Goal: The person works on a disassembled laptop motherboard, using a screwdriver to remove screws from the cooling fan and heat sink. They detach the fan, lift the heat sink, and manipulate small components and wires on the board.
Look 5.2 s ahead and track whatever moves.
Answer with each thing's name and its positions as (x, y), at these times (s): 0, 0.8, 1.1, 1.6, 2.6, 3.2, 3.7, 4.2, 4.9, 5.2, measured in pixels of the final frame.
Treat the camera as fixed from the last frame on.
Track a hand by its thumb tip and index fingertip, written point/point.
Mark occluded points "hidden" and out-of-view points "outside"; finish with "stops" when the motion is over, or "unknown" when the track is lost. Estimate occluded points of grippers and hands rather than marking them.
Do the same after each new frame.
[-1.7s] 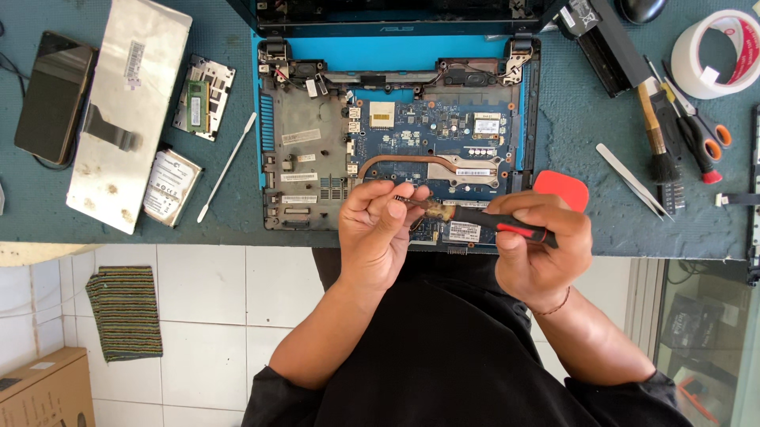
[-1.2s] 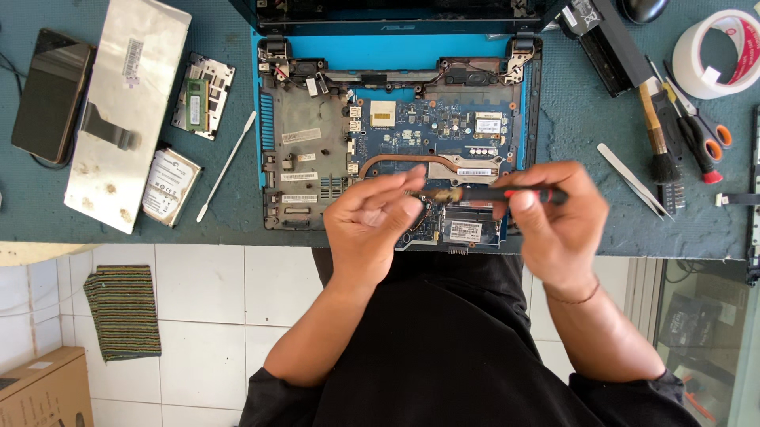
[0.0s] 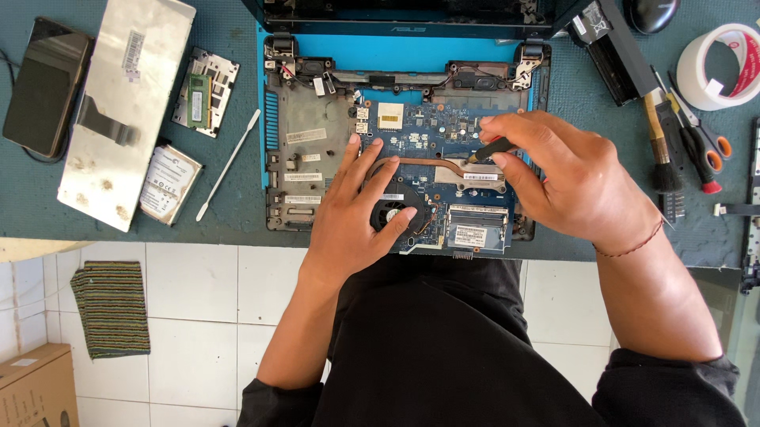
black and red screwdriver: (496, 147) (476, 156) (483, 153) (467, 161) (487, 149) (486, 149) (476, 160) (487, 152) (495, 177) (490, 177)
right hand: (503, 152)/(492, 128) (462, 165)/(477, 145) (461, 170)/(490, 131) (461, 149)/(524, 154) (464, 153)/(509, 125) (495, 157)/(486, 118) (468, 153)/(528, 147) (455, 160)/(513, 129) (504, 171)/(507, 165) (502, 169)/(502, 164)

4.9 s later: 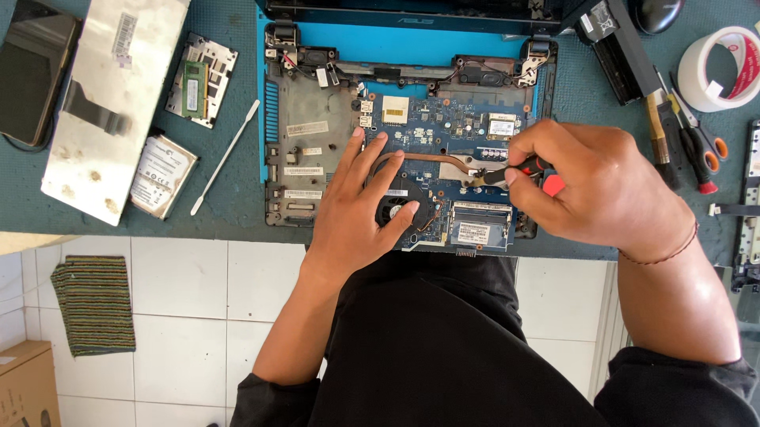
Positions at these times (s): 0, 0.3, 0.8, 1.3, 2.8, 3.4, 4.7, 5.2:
black and red screwdriver: (505, 173) (500, 173) (486, 182) (486, 182) (567, 148) (565, 154) (562, 154) (555, 156)
left hand: (415, 203)/(405, 154) (415, 203)/(403, 155) (414, 203)/(402, 155) (415, 203)/(403, 155) (415, 202)/(403, 155) (416, 202)/(404, 155) (370, 157)/(350, 127) (363, 158)/(351, 125)
right hand: (514, 168)/(518, 162) (511, 166)/(512, 161) (476, 193)/(499, 178) (482, 188)/(516, 181) (578, 137)/(583, 133) (573, 155)/(572, 145) (547, 168)/(569, 131) (556, 173)/(559, 139)

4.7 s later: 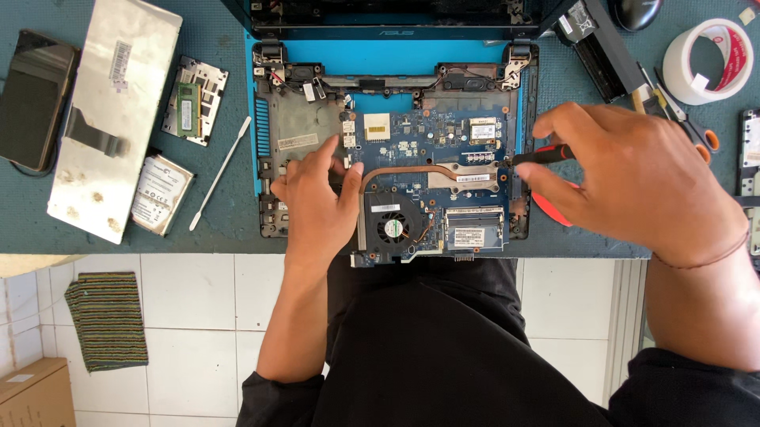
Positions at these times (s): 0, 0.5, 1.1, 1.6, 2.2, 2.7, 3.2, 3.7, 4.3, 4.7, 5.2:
black and red screwdriver: (544, 155) (538, 158) (543, 156) (537, 154) (536, 153) (529, 164) (531, 156) (513, 151) (498, 152) (481, 156) (485, 155)
left hand: (358, 166)/(338, 138) (352, 168)/(340, 136) (353, 167)/(348, 130) (353, 167)/(347, 133) (353, 166)/(349, 140) (353, 165)/(349, 139) (352, 165)/(350, 139) (353, 164)/(349, 139) (372, 182)/(351, 150) (380, 189)/(354, 152) (379, 189)/(353, 152)
right hand: (529, 170)/(549, 133) (539, 175)/(541, 141) (516, 160)/(579, 155) (526, 173)/(546, 133) (518, 165)/(563, 147) (526, 172)/(560, 151) (521, 168)/(562, 143) (511, 149)/(519, 143) (497, 148)/(500, 143) (479, 164)/(482, 142) (460, 171)/(519, 144)

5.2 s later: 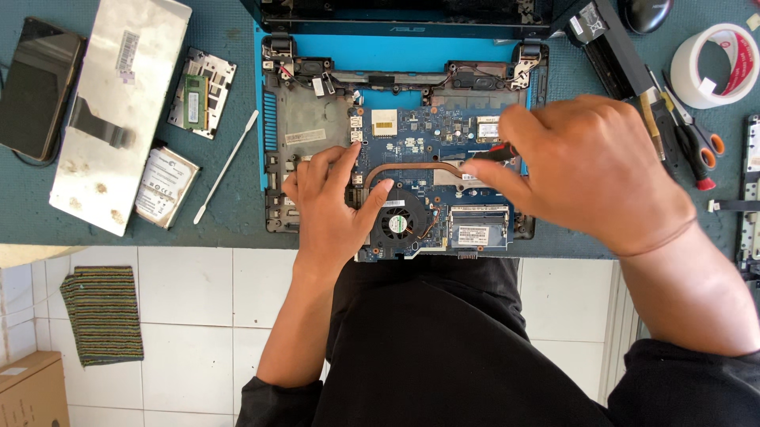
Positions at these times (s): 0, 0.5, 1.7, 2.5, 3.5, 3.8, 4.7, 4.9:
black and red screwdriver: (496, 153) (492, 158) (566, 173) (552, 180) (545, 182) stops
right hand: (471, 169)/(532, 143) (491, 170)/(505, 136) (574, 166)/(575, 164) (524, 178)/(563, 178) (536, 195)/(568, 172) (544, 195)/(561, 174) (534, 197)/(570, 173) (532, 190)/(562, 173)

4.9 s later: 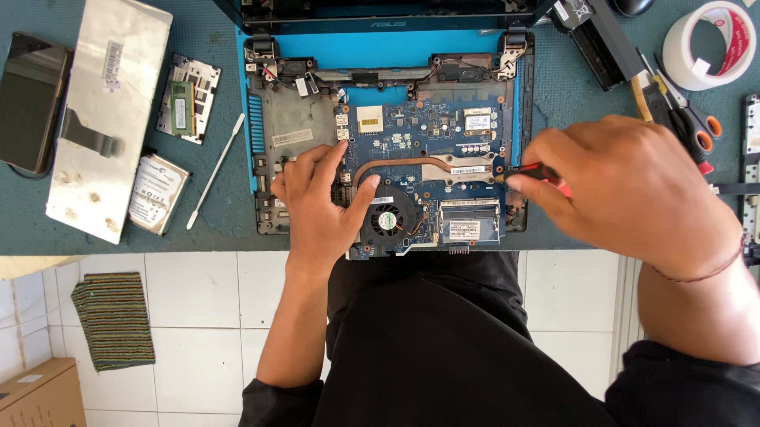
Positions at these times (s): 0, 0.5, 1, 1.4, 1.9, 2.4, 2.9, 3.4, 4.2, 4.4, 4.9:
black and red screwdriver: (530, 172) (560, 155) (559, 149) (559, 163) (461, 220) (447, 232) (441, 237) (441, 253) (457, 255) (457, 255) (466, 243)
left hand: (374, 182)/(348, 147) (370, 178)/(347, 146) (418, 207)/(414, 192) (427, 205)/(424, 199) (438, 232)/(433, 202) (416, 238)/(418, 230) (419, 244)/(418, 236) (410, 252)/(414, 248) (390, 240)/(398, 234) (388, 240)/(398, 235) (392, 237)/(391, 219)
right hand: (517, 182)/(547, 164) (581, 171)/(582, 154) (569, 162)/(553, 157) (558, 174)/(564, 173) (462, 229)/(470, 233) (458, 226)/(454, 242) (452, 233)/(449, 250) (450, 254)/(448, 275) (463, 262)/(468, 269) (461, 262)/(465, 270) (480, 243)/(486, 228)

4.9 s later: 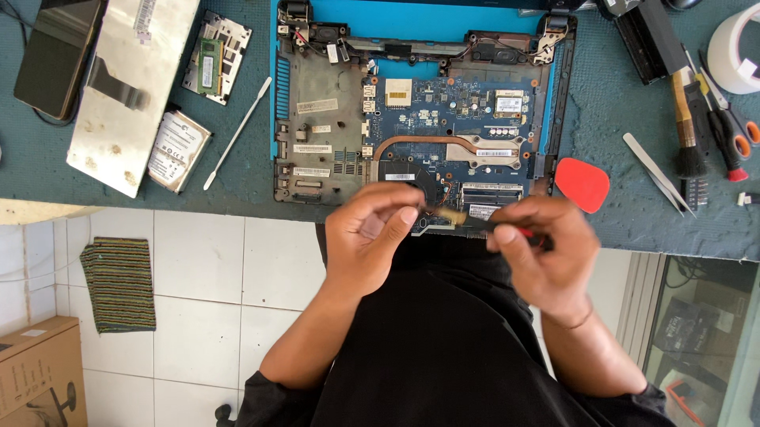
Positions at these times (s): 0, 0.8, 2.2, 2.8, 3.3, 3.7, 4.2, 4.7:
black and red screwdriver: (487, 225) (440, 140) (395, 152) (406, 144) (397, 144) (397, 149) stops
left hand: (413, 211)/(414, 192) (382, 180)/(377, 148) (378, 176)/(376, 149) (378, 175)/(379, 149) (378, 175)/(379, 149) (377, 175)/(378, 150) (378, 175)/(379, 156) (378, 175)/(380, 158)
right hand: (502, 225)/(510, 211) (432, 157)/(437, 111) (388, 160)/(408, 136) (390, 160)/(432, 137) (386, 150)/(411, 138) (392, 153)/(404, 142) (391, 161)/(413, 141) (394, 164)/(418, 143)

